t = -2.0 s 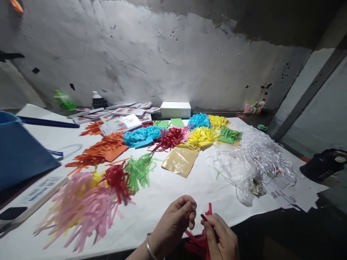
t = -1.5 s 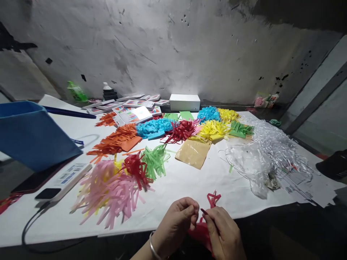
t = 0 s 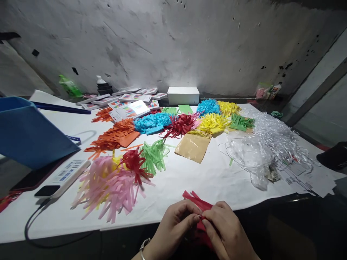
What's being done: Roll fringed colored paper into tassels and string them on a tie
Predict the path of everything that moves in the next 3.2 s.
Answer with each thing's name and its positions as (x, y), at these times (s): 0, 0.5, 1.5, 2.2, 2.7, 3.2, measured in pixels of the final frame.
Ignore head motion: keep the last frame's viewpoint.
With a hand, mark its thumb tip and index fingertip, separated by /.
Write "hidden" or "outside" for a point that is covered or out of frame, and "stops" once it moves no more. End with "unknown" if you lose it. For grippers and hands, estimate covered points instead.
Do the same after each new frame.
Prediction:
red paper tassel: (200, 220) (200, 224) (197, 236) (197, 225) (197, 234) (199, 236)
right hand: (208, 220)/(202, 227) (208, 221)/(204, 233) (205, 222)/(201, 232) (207, 219)/(202, 216) (206, 218)/(200, 222) (204, 215)/(200, 223)

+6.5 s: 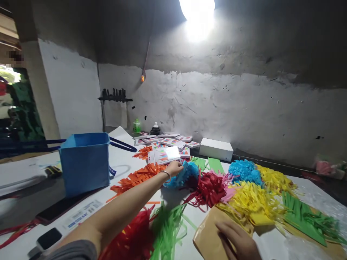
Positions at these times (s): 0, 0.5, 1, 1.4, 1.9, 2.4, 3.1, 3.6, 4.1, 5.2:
thick stack of blue fringed paper: (182, 176) (176, 191) (174, 192) (174, 193) (174, 194) (175, 194) (177, 192) (177, 189) (171, 157) (183, 179)
light blue fringed paper sheet: hidden hidden hidden hidden hidden hidden hidden hidden (223, 180) outside
light blue fringed paper sheet: hidden hidden hidden hidden hidden hidden hidden hidden (221, 183) outside
left hand: (186, 169)/(184, 168) (182, 177)/(183, 178) (181, 185)/(182, 180) (175, 188)/(181, 185) (176, 187)/(181, 185) (179, 183)/(178, 185) (176, 184)/(182, 181) (176, 180)/(178, 182) (171, 151)/(170, 148) outside
right hand: (219, 232)/(213, 224) (177, 190)/(176, 185) (177, 183)/(177, 187) (183, 183)/(180, 178) (183, 184)/(179, 184) (181, 183)/(179, 186) (186, 182)/(184, 181) (200, 174)/(201, 176) (236, 179)/(236, 182) outside

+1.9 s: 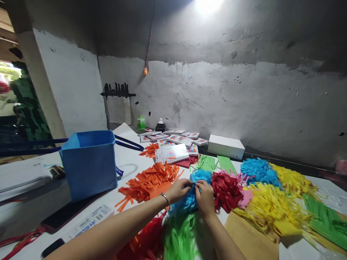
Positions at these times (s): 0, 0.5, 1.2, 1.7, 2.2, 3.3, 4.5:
thick stack of blue fringed paper: (188, 196) (189, 196) (190, 194) (191, 192) (181, 156) (196, 181) (196, 181)
light blue fringed paper sheet: hidden hidden hidden hidden (241, 182) outside outside
light blue fringed paper sheet: hidden hidden hidden hidden (238, 185) outside outside
left hand: (190, 189)/(194, 186) (193, 185)/(191, 187) (190, 187)/(196, 183) (190, 182)/(192, 185) (182, 149)/(181, 146) outside unknown
right hand: (198, 186)/(193, 185) (195, 185)/(193, 189) (200, 184)/(198, 183) (214, 174)/(215, 177) (256, 181)/(255, 185) unknown

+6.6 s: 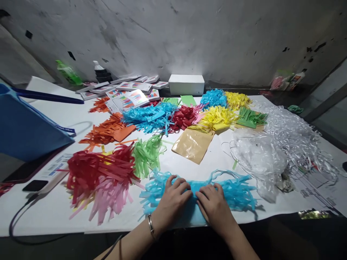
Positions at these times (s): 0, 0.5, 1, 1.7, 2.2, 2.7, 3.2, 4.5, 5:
light blue fringed paper sheet: (195, 188) (194, 189) (194, 189) (193, 193) (193, 193) (193, 197) (195, 195) (203, 188) (282, 204)
light blue fringed paper sheet: (193, 209) (193, 209) (193, 209) (193, 209) (193, 209) (193, 209) (193, 209) (192, 187) (185, 175)
left hand: (191, 194)/(192, 197) (184, 186)/(183, 190) (189, 194)/(190, 194) (185, 192)/(184, 196) (190, 193)/(190, 195) (189, 195)/(188, 197) (189, 196)/(191, 198) (193, 205)/(196, 203) (192, 184)/(198, 181)
right hand: (199, 198)/(196, 196) (204, 184)/(205, 189) (197, 194)/(197, 195) (201, 192)/(200, 197) (197, 195)/(195, 197) (199, 196)/(195, 202) (201, 196)/(199, 199) (207, 183)/(204, 185) (285, 213)/(277, 203)

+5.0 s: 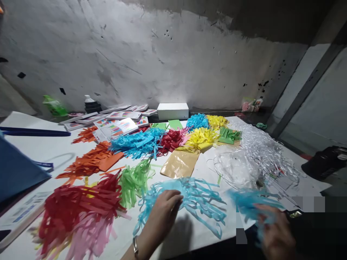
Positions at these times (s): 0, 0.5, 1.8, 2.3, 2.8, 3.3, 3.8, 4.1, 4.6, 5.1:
light blue fringed paper sheet: (255, 206) (210, 232) (237, 224) (239, 225) (242, 225) (210, 241) (201, 254) (202, 258) (198, 254) (201, 256)
left hand: (180, 202)/(186, 199) (224, 227)/(215, 228) (223, 226)/(227, 231) (244, 172)/(241, 169) (246, 198)/(242, 199) (214, 218)/(213, 222) (201, 232)/(203, 241) (200, 233)/(201, 243) (202, 233)/(206, 236) (203, 236)/(205, 240)
right hand: (257, 213)/(251, 206) (227, 229)/(220, 224) (260, 221)/(247, 217) unknown

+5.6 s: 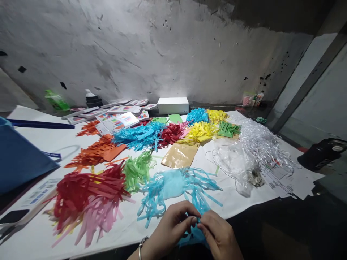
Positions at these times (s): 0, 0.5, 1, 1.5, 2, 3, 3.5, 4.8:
light blue fringed paper sheet: (195, 233) (198, 229) (198, 228) (198, 230) (197, 234) (106, 175) stops
light blue fringed paper sheet: (173, 183) (173, 183) (173, 183) (173, 183) (173, 183) (175, 185) (176, 196) (174, 201)
left hand: (199, 217)/(200, 220) (198, 217)/(201, 218) (196, 214)/(197, 215) (192, 217)/(194, 221) (185, 220)/(190, 222) (169, 201)/(174, 191) (169, 204)/(175, 205) (162, 206)/(166, 208)
right hand: (202, 224)/(198, 230) (205, 221)/(200, 224) (206, 217)/(201, 220) (204, 219)/(199, 221) (198, 223)/(192, 222) (182, 194)/(173, 192) (204, 205)/(202, 192) (183, 200)/(181, 204)

